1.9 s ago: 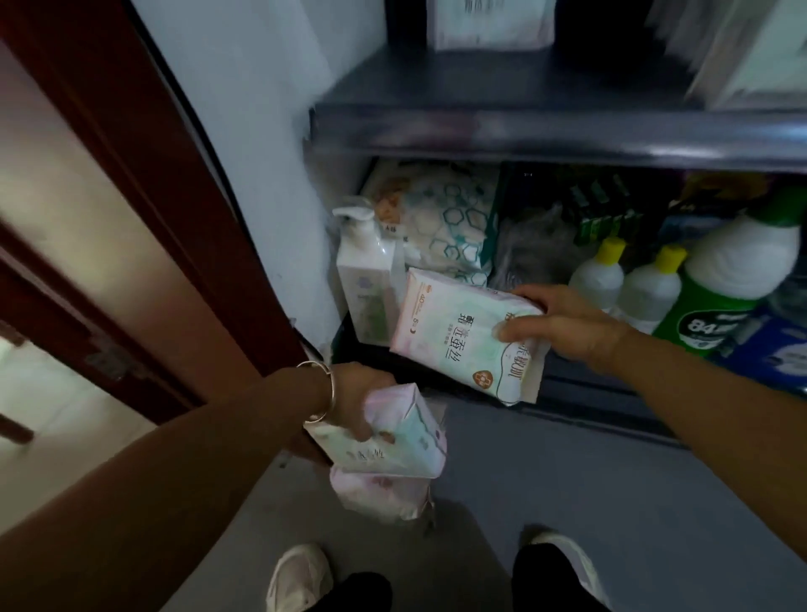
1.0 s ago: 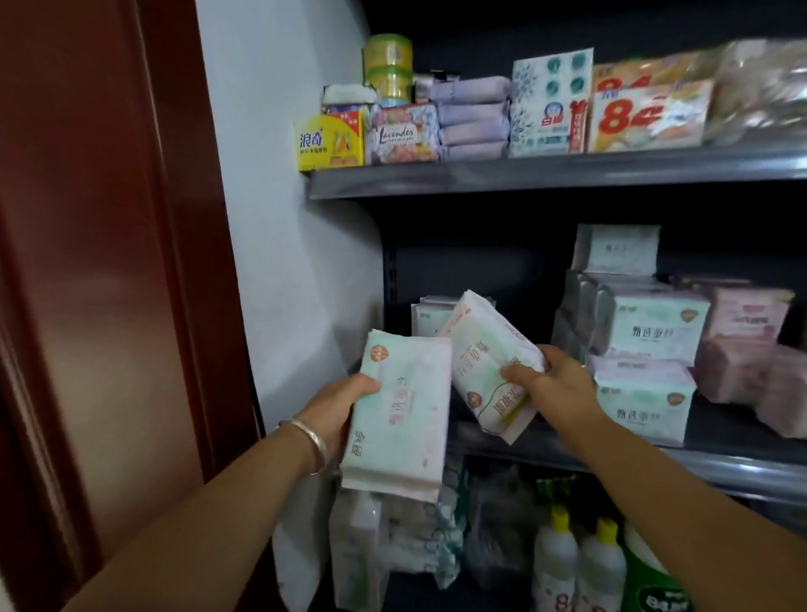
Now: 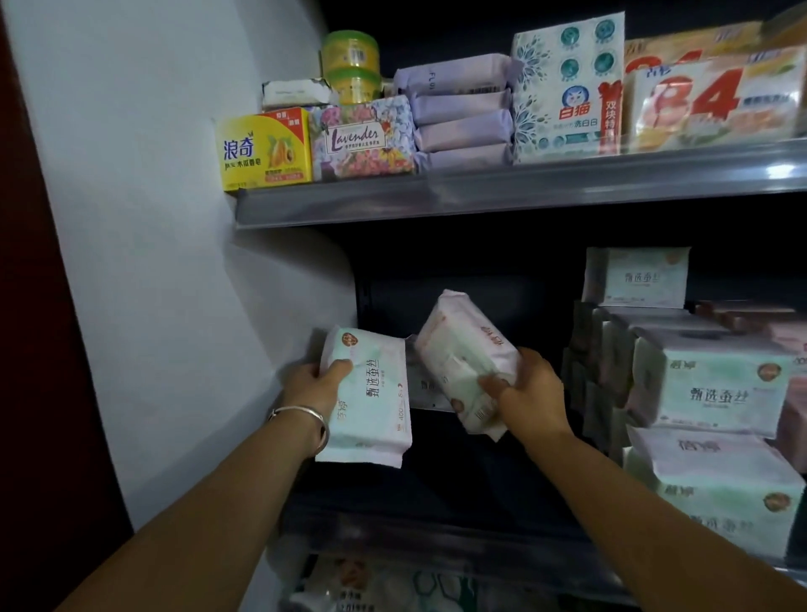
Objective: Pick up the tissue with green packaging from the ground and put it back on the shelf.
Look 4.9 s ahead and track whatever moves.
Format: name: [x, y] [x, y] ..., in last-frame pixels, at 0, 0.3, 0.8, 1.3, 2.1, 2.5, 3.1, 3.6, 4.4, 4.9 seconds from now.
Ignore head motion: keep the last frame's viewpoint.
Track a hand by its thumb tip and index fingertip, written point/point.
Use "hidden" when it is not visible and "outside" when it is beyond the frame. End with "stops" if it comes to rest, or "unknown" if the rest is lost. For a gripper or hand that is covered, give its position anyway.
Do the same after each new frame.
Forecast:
green and pink tissue pack: [367, 396] [375, 403] [374, 400] [380, 388] [429, 411] [446, 403] [438, 398] [448, 393] [464, 385] [464, 385]
green and pink tissue pack: [465, 363] [461, 367] [443, 359] [472, 369] [502, 355] [510, 343] [496, 360] [436, 417] [414, 386] [443, 395]
left hand: [350, 361]/[350, 370] [370, 368]/[359, 371] [363, 360]/[329, 316] [387, 399]/[384, 325] [415, 414]/[446, 365] [438, 403]/[465, 358] [434, 386]/[429, 347] [418, 448]/[397, 426] [411, 432]/[376, 390] [425, 460]/[406, 382]
right hand: [482, 377]/[500, 355] [475, 376]/[489, 367] [457, 373]/[485, 343] [480, 380]/[507, 354] [511, 378]/[539, 347] [519, 369]/[547, 334] [511, 376]/[538, 346] [457, 443]/[464, 427] [438, 436]/[447, 415] [465, 391]/[461, 391]

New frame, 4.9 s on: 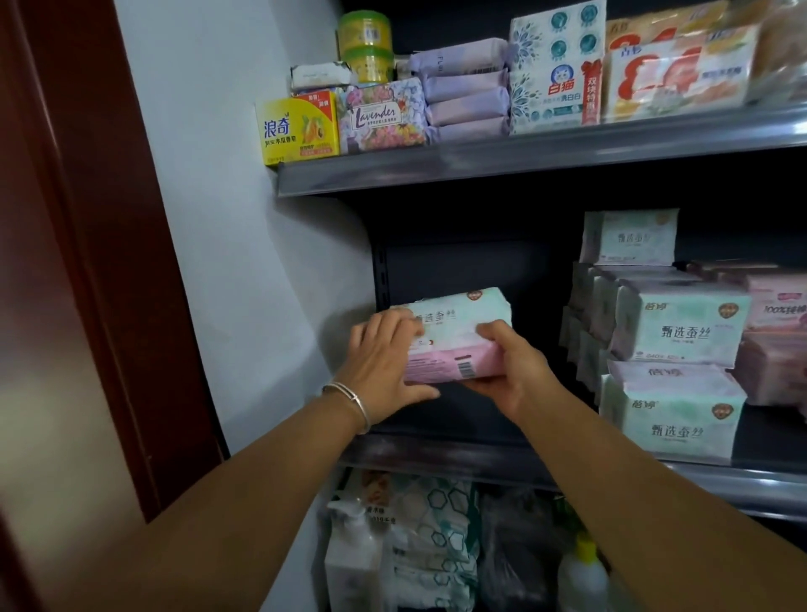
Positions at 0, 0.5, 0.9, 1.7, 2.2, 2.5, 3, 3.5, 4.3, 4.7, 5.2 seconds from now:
green and pink tissue pack: [451, 336] [434, 347] [416, 372] [426, 362] [415, 350] stops
green and pink tissue pack: hidden hidden hidden outside outside outside outside outside [465, 598] [474, 456] [457, 362]
green and pink tissue pack: hidden hidden hidden hidden outside outside outside outside outside [416, 603] [413, 495]
left hand: [436, 387]/[421, 326] [413, 355]/[405, 329] [398, 380]/[389, 349] [398, 415]/[384, 374] outside outside outside outside outside [376, 610]/[403, 529] [381, 500]/[407, 447]
right hand: [469, 330]/[467, 332] [474, 365]/[467, 343] [496, 388]/[487, 383] [469, 440]/[454, 424] outside outside outside outside outside/[503, 556] [511, 468]/[505, 416] [487, 353]/[485, 313]

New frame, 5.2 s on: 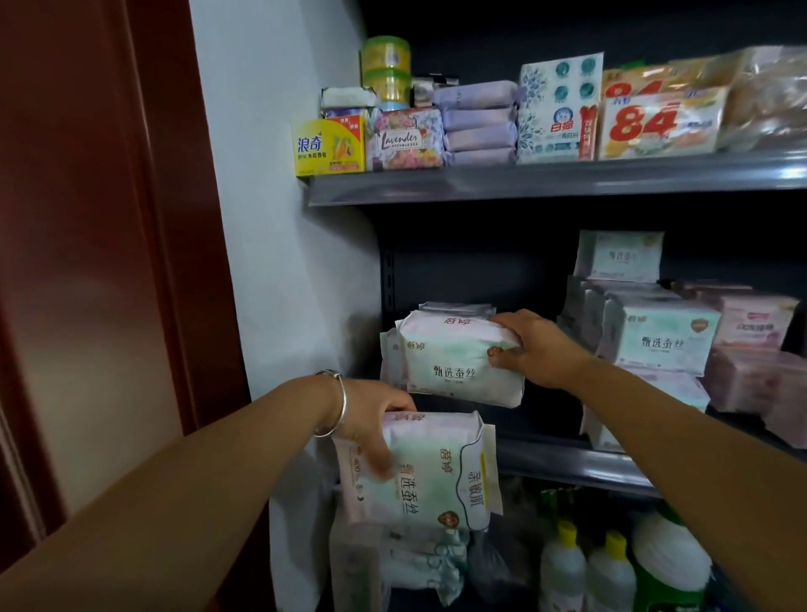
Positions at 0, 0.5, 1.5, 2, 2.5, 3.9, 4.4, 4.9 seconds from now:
green and pink tissue pack: [460, 360] [450, 380] [472, 369] stops
green and pink tissue pack: [420, 471] [419, 458] [484, 447] [466, 379] [418, 337] [409, 386] [419, 381] [419, 388]
left hand: [391, 475]/[413, 432] [393, 459]/[412, 424] [456, 484]/[457, 419] [462, 381]/[411, 360] [425, 342]/[411, 296] [403, 398]/[376, 331] [400, 389]/[385, 335] [400, 400]/[386, 350]
right hand: [486, 353]/[486, 318] [480, 370]/[477, 343] [515, 402]/[500, 430] [503, 387]/[516, 365] [476, 381]/[497, 330] [432, 401]/[454, 380] [440, 392]/[459, 374] [437, 404]/[464, 384]

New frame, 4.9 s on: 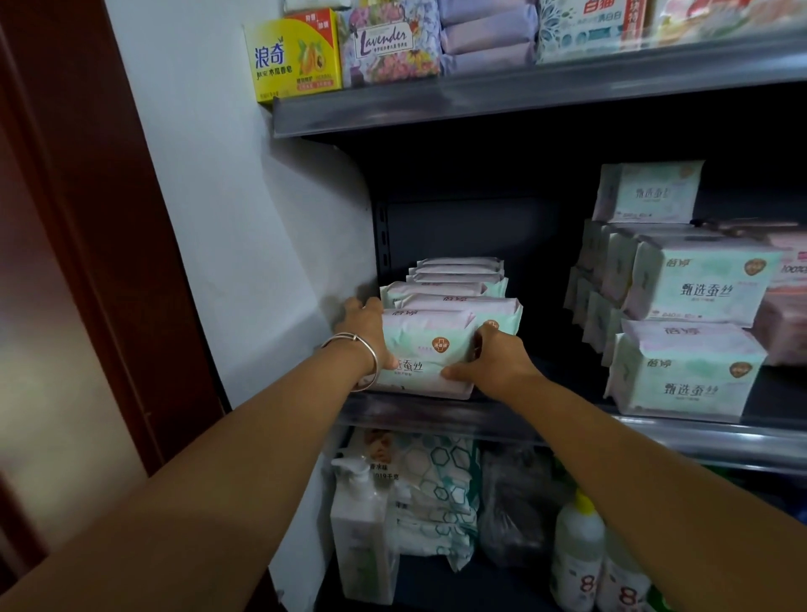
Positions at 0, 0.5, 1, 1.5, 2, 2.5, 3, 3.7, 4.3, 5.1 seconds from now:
green and pink tissue pack: [426, 291] [426, 291] [426, 291] [426, 291] [426, 291] [426, 291] [427, 293] [423, 292] [432, 307] [454, 298]
green and pink tissue pack: [482, 315] [482, 315] [482, 315] [489, 330] [472, 315] [441, 306] [435, 310] stops
left hand: [400, 368]/[381, 312] [415, 363]/[408, 297] [435, 391]/[452, 315] [402, 343]/[419, 277] [381, 327]/[394, 281] [382, 329]/[406, 292] [384, 295]/[388, 297] [394, 299]/[397, 304] [398, 299]/[400, 305] [382, 304]/[364, 314]
right hand: [441, 371]/[472, 346] [471, 367]/[481, 341] [542, 410]/[533, 349] [520, 350]/[504, 298] [494, 329]/[499, 286] [475, 332]/[461, 298] [473, 290]/[452, 282] [435, 300]/[431, 294] [437, 301]/[458, 289] [390, 309]/[404, 300]

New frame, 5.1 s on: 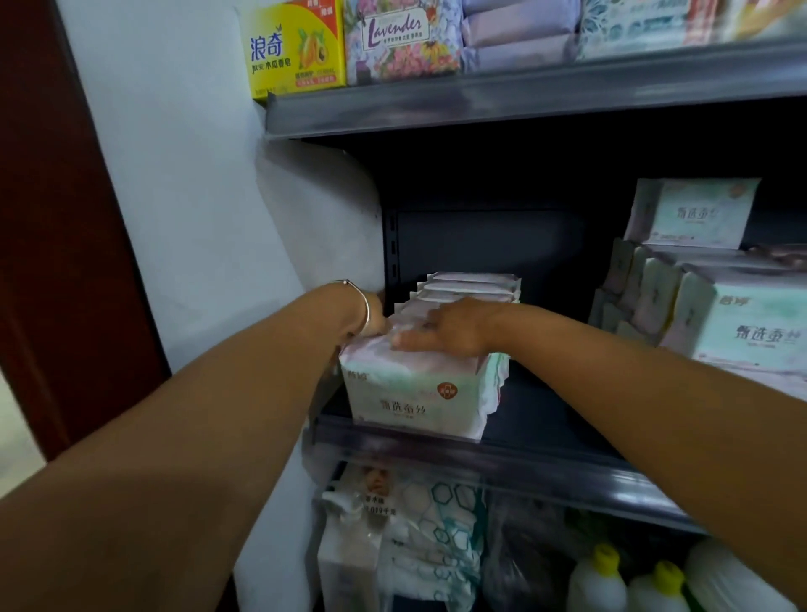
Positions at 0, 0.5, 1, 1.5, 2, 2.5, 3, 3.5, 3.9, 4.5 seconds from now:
green and pink tissue pack: [414, 391] [435, 392] [441, 392] [403, 377] stops
small green tissue pack: [759, 413] [759, 413] [759, 413] [759, 413] [750, 435] [755, 432] [742, 428] [734, 428] [746, 430] [715, 420]
left hand: [385, 326]/[365, 335] [417, 331]/[395, 333] [451, 324]/[445, 325] [647, 392]/[634, 356] [718, 424]/[673, 400] [736, 433]/[688, 402] [741, 454]/[691, 397] [759, 457]/[687, 395] [787, 408]/[689, 329] outside
right hand: [392, 337]/[409, 323] [419, 376]/[438, 352] [456, 393]/[471, 339] [793, 412]/[739, 387] [799, 440]/[781, 386] outside/[801, 383] [802, 430]/[781, 372] [806, 432]/outside outside outside

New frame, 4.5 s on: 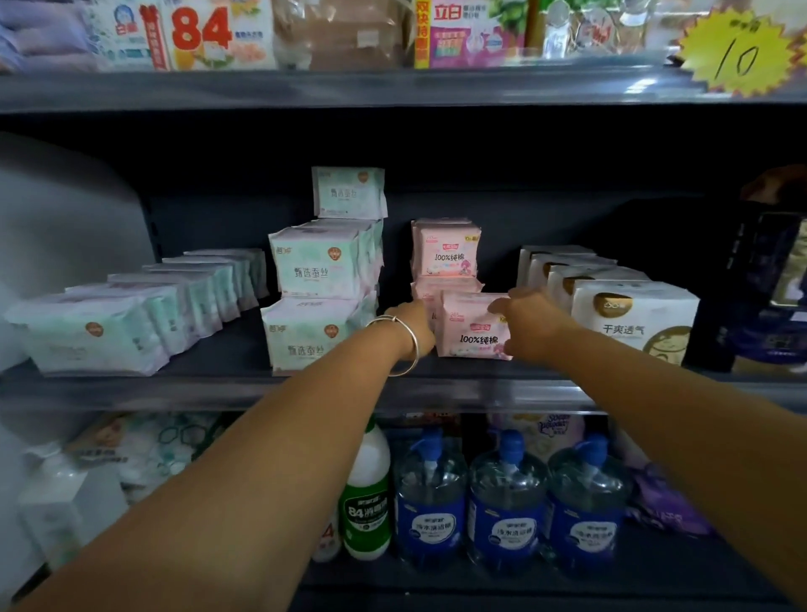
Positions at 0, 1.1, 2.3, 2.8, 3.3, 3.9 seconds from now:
pink cotton pad pack: [474, 326] [446, 326] stops
white and gold pad pack: [636, 323] [636, 323] [603, 327] [624, 327] [617, 327] [617, 327]
left hand: [420, 336]/[417, 313] [417, 310]/[405, 272] [601, 344]/[581, 281] [630, 318]/[626, 261] [768, 323]/[741, 271] [758, 333]/[710, 280]
right hand: [504, 340]/[491, 307] [480, 333]/[466, 283] [674, 328]/[649, 291] [715, 340]/[682, 289] outside outside

